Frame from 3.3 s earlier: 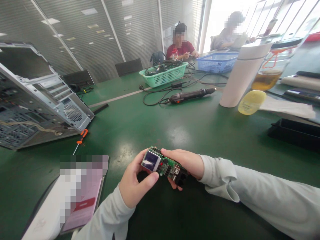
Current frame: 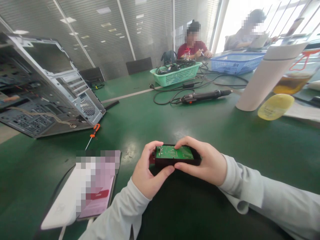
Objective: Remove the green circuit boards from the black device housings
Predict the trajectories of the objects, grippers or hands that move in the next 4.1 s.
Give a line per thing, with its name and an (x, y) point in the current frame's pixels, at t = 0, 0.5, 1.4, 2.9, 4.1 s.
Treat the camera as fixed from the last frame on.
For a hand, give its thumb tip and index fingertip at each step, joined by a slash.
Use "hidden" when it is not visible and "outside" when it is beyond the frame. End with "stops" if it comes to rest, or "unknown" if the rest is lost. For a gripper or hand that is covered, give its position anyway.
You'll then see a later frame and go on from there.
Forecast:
black device housing: (176, 157) (181, 157) (181, 161) (182, 156) (184, 156)
left hand: (171, 165)/(162, 146) (167, 163)/(163, 147) (169, 169)/(166, 149) (174, 169)/(163, 142) (167, 157)/(161, 152)
right hand: (175, 163)/(177, 150) (174, 151)/(182, 156) (174, 149)/(180, 156) (175, 159)/(179, 152) (179, 174)/(174, 141)

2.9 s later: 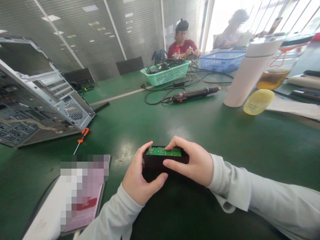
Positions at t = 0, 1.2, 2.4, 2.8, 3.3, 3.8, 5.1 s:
green circuit board with small display: (164, 151) (165, 157) (161, 157) (162, 160) (151, 149) (144, 142) (141, 142)
black device housing: (166, 159) (167, 160) (172, 169) (174, 172) (173, 170) (175, 153) (243, 132)
left hand: (163, 171)/(152, 144) (154, 159)/(150, 155) (159, 166)/(157, 150) (160, 170)/(159, 159) (142, 150)/(148, 150) (136, 148)/(144, 149) (134, 145)/(143, 149)
right hand: (163, 161)/(168, 153) (166, 177)/(162, 143) (166, 160)/(171, 155) (167, 165)/(172, 157) (168, 154)/(166, 134) (172, 138)/(174, 133) (240, 132)/(233, 126)

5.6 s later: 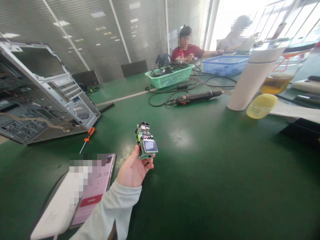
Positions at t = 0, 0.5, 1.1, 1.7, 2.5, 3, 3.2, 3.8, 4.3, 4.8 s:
green circuit board with small display: (146, 141) (152, 146) (165, 165) (161, 166) (164, 162) (167, 167) (168, 167) (168, 168) (168, 165) (167, 157)
left hand: (140, 144)/(149, 148) (144, 147)/(150, 150) (156, 155)/(158, 165) (163, 165)/(163, 161) (162, 167)/(163, 158) (156, 160)/(157, 169) (160, 165)/(155, 172) (161, 164)/(154, 171) (157, 160)/(156, 168) (164, 166)/(164, 157)

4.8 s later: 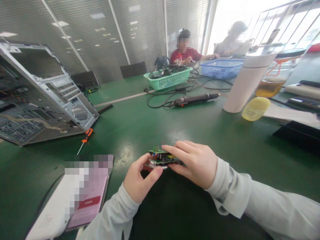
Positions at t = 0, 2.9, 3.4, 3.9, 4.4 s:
green circuit board with small display: (165, 159) hidden (159, 166) (163, 152) hidden
black device housing: (298, 137) hidden (159, 169) (165, 160) (169, 165)
left hand: (161, 167)/(162, 158) (153, 159)/(156, 155) (147, 155)/(155, 151) (155, 160)/(155, 149) (155, 159)/(156, 149)

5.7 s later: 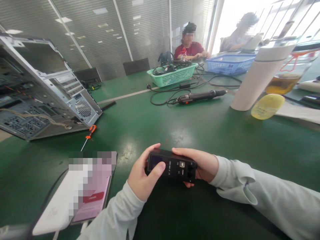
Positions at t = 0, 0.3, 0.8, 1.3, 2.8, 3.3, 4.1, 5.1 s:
black device housing: (171, 166) (171, 167) (174, 164) (174, 164) (173, 164) (173, 162) (177, 155) (180, 163)
left hand: (162, 161)/(160, 146) (154, 153)/(160, 149) (160, 162)/(158, 143) (155, 165)/(156, 143) (165, 171)/(157, 142) (165, 171)/(156, 140) (161, 156)/(157, 150) (164, 162)/(163, 152)
right hand: (169, 150)/(169, 169) (169, 151)/(168, 170) (170, 148)/(171, 169) (169, 148)/(170, 169) (169, 148)/(165, 161) (168, 146)/(172, 158) (173, 163)/(171, 145) (174, 157)/(177, 155)

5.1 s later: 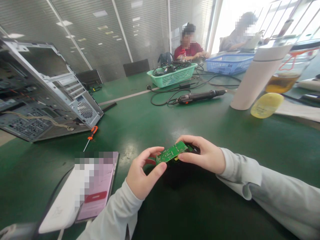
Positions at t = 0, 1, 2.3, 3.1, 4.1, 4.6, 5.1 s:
green circuit board with small display: (171, 153) (148, 147) (143, 145) (149, 149) (164, 163) (166, 155) (174, 156)
black device housing: (181, 162) (180, 140) hidden outside stops
left hand: (165, 161)/(164, 152) (140, 146)/(153, 150) (137, 147)/(152, 150) (143, 149)/(156, 153) (150, 151)/(157, 149) (160, 161)/(158, 144) (165, 165)/(157, 143)
right hand: (175, 156)/(178, 154) (182, 131)/(179, 140) unknown

